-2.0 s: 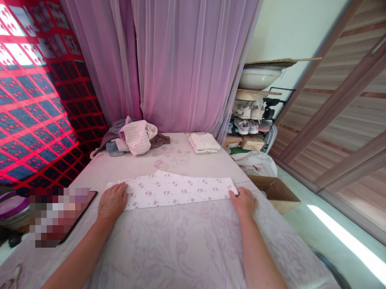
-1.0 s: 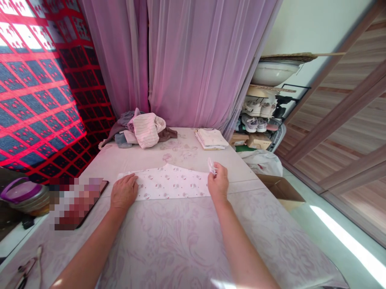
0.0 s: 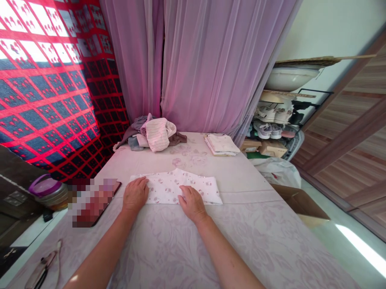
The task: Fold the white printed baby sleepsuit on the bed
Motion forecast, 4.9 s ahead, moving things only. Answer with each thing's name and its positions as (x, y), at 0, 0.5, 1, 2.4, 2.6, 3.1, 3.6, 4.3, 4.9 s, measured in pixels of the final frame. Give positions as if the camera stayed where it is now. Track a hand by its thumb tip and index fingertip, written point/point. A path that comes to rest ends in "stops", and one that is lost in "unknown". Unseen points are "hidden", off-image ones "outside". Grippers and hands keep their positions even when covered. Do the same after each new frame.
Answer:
white printed baby sleepsuit: (173, 188) (177, 187) (182, 187) (178, 187) (178, 187) (175, 185) stops
left hand: (146, 185)/(149, 181) (154, 181)/(155, 178) (185, 186)/(181, 186) (178, 186)/(180, 181) (177, 186)/(178, 181) (210, 179)/(205, 179) (214, 178)/(207, 179) stops
right hand: (182, 195)/(178, 188) (224, 188)/(222, 185) (222, 187)/(218, 186) (208, 194)/(204, 185) (213, 189)/(209, 185) (219, 195)/(214, 190) (213, 204)/(213, 190) (214, 202)/(215, 188) (216, 199)/(216, 192)

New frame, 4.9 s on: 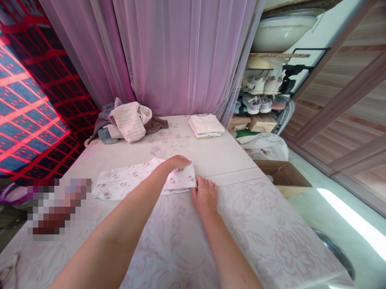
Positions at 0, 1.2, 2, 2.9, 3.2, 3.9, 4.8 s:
white printed baby sleepsuit: (150, 177) (150, 176) (148, 176) (147, 181) (148, 178) (163, 177) (163, 178)
left hand: (191, 163)/(189, 168) (192, 164)/(188, 163) (186, 166)/(182, 166) (168, 169)/(162, 172) (187, 156)/(190, 160) (194, 179)/(195, 173) (197, 181)/(197, 171)
right hand: (195, 186)/(195, 178) (191, 187)/(189, 177) (192, 189)/(192, 178) (163, 183)/(166, 170) (198, 170)/(196, 165) (235, 164)/(232, 162) (236, 169)/(235, 167)

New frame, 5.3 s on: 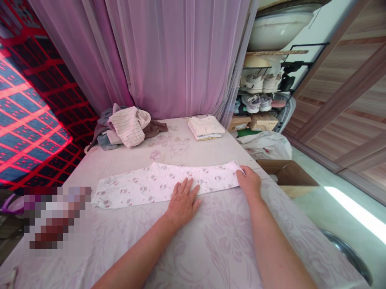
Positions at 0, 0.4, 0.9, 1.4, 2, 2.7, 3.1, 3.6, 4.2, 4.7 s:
white printed baby sleepsuit: (163, 183) (161, 183) (148, 185) (143, 185) (143, 184) (149, 185) stops
left hand: (200, 200)/(199, 187) (199, 194)/(201, 187) (187, 190)/(193, 186) (160, 175)/(159, 170) (158, 185)/(164, 177) (189, 187)/(189, 176) (191, 182)/(192, 173) (193, 177)/(197, 170) (193, 175)/(198, 170) (198, 183)/(197, 169)
right hand: (238, 171)/(236, 168) (217, 153)/(216, 152) (180, 157)/(180, 156) (170, 171)/(169, 172) (183, 182)/(185, 172) (193, 176)/(191, 168) (200, 176)/(196, 173) (197, 199)/(192, 189) (198, 191)/(193, 182) (206, 200)/(199, 193)

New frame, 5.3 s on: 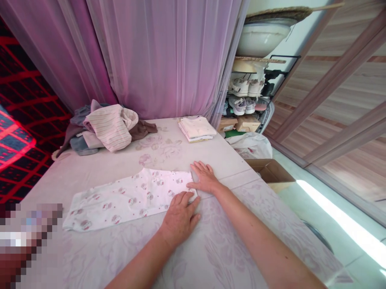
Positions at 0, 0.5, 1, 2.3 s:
left hand: (198, 215)/(201, 199) (200, 216)/(202, 199) (193, 212)/(200, 203) (162, 191)/(168, 195)
right hand: (186, 185)/(190, 165) (188, 171)/(190, 162) (197, 165)/(196, 159) (175, 181)/(177, 168)

